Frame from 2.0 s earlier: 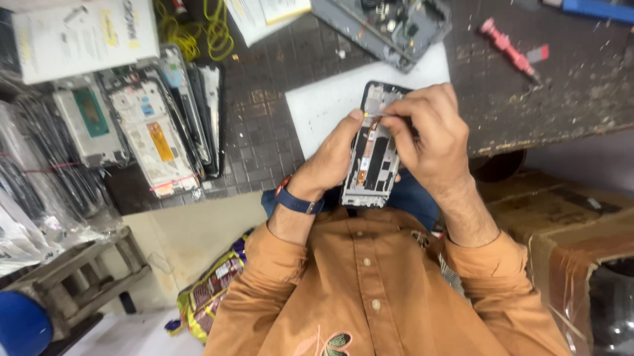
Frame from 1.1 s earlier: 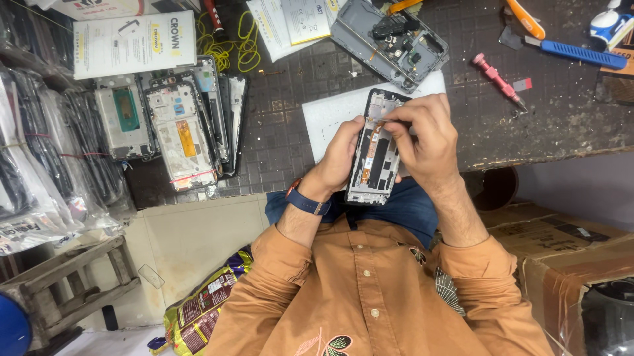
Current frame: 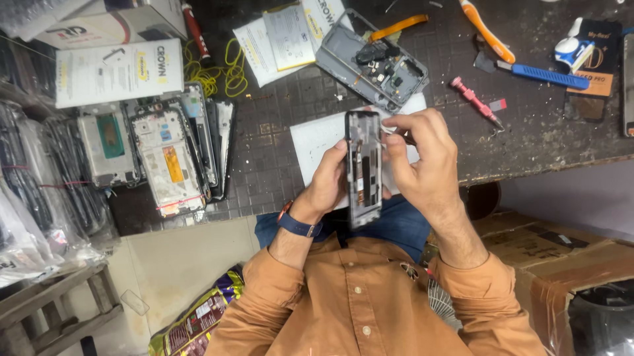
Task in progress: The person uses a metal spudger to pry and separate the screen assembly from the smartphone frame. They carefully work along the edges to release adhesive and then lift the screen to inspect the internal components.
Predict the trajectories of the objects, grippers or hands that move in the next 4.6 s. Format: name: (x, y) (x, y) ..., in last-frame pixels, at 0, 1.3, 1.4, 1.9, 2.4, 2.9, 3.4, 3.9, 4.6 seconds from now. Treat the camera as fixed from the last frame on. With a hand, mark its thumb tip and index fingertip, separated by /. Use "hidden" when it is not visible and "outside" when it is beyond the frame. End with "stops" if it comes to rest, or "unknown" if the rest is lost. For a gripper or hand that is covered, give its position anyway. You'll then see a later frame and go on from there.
smartphone screen and frame assembly: (364, 170) (371, 169) (370, 169) (372, 169) (373, 169) (377, 169) (378, 167) (376, 169) (372, 168)
thin metal spudger: (408, 138) (391, 151) (390, 151) (392, 153) hidden hidden hidden hidden (384, 153)
left hand: (341, 139)/(375, 128) (354, 145)/(365, 109) (353, 145)/(366, 110) (358, 150)/(368, 111) (358, 150)/(369, 111) (361, 148)/(366, 110) (362, 150)/(367, 108) (362, 151)/(366, 112) (358, 150)/(364, 115)
right hand: (387, 133)/(388, 120) (370, 147)/(371, 137) (369, 147)/(371, 138) (373, 148)/(376, 146) (376, 150)/(378, 149) (375, 150)/(382, 144) (375, 145)/(386, 148) (370, 150)/(379, 150) (370, 158)/(376, 162)

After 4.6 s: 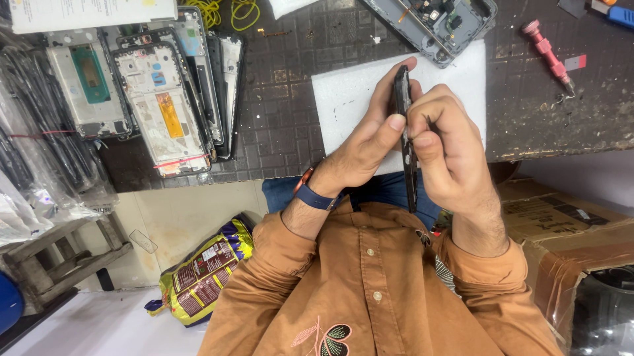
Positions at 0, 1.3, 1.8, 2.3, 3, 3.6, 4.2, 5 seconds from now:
smartphone screen and frame assembly: (407, 139) (407, 134) (398, 130) (396, 140) (420, 160) (434, 186) (456, 201) (400, 202)
thin metal spudger: (432, 126) hidden hidden hidden hidden (445, 245) hidden hidden
left hand: (395, 118)/(402, 67) (391, 112)/(409, 58) (374, 96)/(407, 54) (364, 99)/(426, 65) (407, 123)/(461, 100) (422, 167)/(477, 154) (496, 246)/(446, 129) (418, 204)/(406, 124)

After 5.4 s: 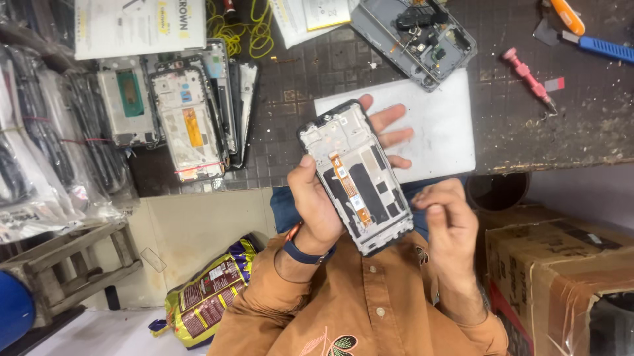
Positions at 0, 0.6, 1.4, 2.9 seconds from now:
smartphone screen and frame assembly: (355, 178) (362, 133) (395, 121) (413, 122)
white foam sheet: (398, 129) (398, 129) (422, 123) (425, 93)
thin metal spudger: hidden (472, 182) (525, 131) (486, 132)
left hand: (307, 152)/(364, 98) (323, 143)/(325, 108) (376, 157)/(334, 117) (417, 185)/(344, 136)
right hand: (432, 199)/(424, 203) (517, 186)/(503, 186) (516, 161)/(519, 138) (476, 134)/(501, 117)

